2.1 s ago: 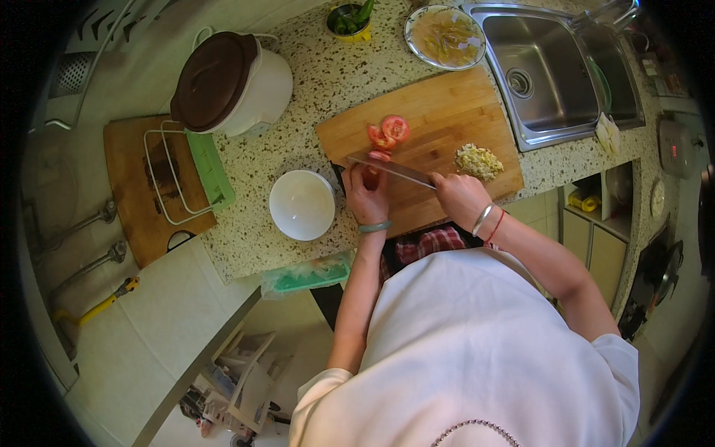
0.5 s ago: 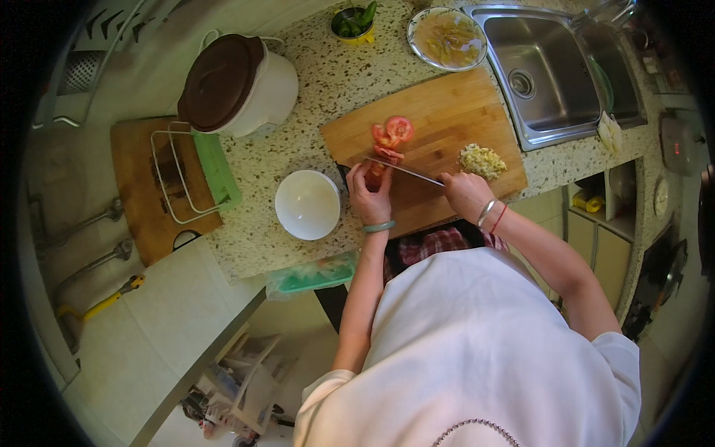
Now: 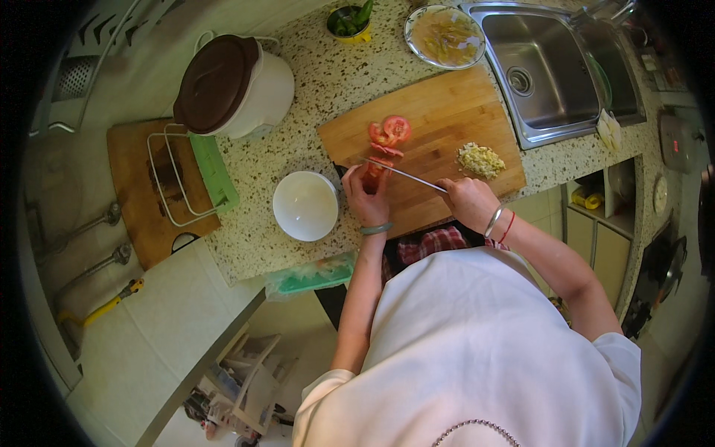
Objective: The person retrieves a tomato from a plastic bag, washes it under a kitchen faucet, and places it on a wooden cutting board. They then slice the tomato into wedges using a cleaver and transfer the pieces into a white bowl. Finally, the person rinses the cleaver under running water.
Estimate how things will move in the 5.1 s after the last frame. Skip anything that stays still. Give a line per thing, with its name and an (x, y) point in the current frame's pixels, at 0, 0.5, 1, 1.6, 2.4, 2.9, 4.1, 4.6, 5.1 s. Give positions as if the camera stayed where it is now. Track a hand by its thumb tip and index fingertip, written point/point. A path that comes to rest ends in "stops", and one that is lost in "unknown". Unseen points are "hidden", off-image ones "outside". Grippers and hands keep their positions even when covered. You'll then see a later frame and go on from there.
steel cleaver: (409, 175) (387, 168) (409, 171) (392, 171) (411, 174) (398, 173) (409, 164) (415, 175) (409, 174)
right hand: (448, 195)/(445, 190) (432, 188)/(429, 181) (446, 192)/(444, 186) (427, 187)/(424, 183) (442, 197)/(447, 195) (426, 189)/(425, 187) (443, 187)/(443, 183) (449, 194)/(444, 185) (449, 191)/(446, 188)

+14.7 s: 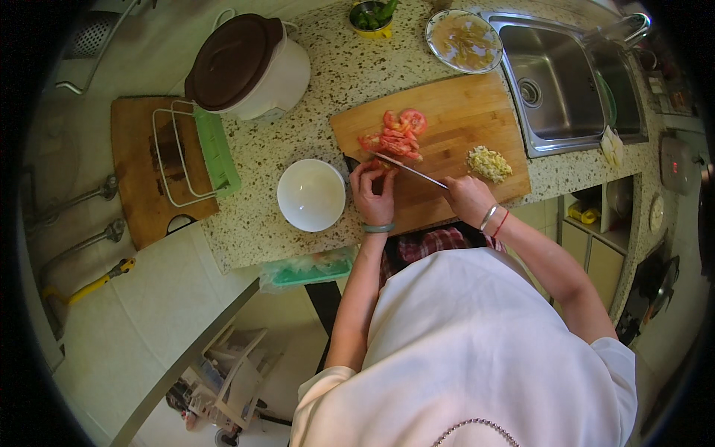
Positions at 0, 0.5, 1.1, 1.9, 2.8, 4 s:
right hand: (447, 191)/(447, 188) (451, 191)/(448, 186) (446, 190)/(451, 189) (433, 189)/(434, 186) (447, 194)/(453, 195) (446, 186)/(449, 184)

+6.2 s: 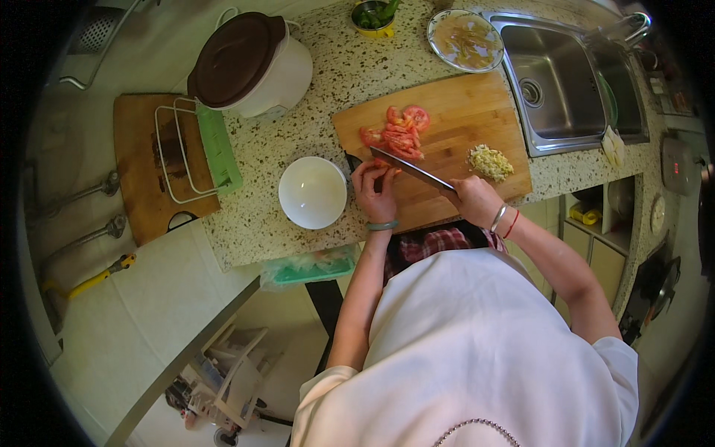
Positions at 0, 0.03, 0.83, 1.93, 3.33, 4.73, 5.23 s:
left hand: (392, 169)/(384, 171) (392, 169)/(385, 171) (393, 168)/(384, 170) (392, 163)/(380, 156) (391, 164)/(382, 161) stops
right hand: (447, 193)/(453, 194) (446, 193)/(453, 195) (438, 186)/(446, 190) (448, 181)/(452, 181) (442, 188)/(449, 190) (437, 189)/(438, 188) (444, 185)/(448, 185)

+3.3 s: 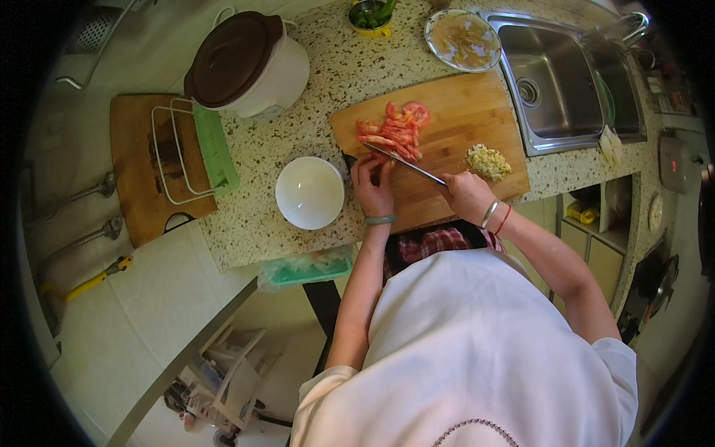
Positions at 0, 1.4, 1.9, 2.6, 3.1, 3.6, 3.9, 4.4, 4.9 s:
right hand: (440, 187)/(447, 189) (435, 188)/(436, 188) (442, 184)/(446, 185) (424, 183)/(433, 186) (444, 190)/(451, 191) (438, 195)/(445, 197) (427, 185)/(436, 190) (444, 192)/(452, 195) (434, 196)/(443, 202)

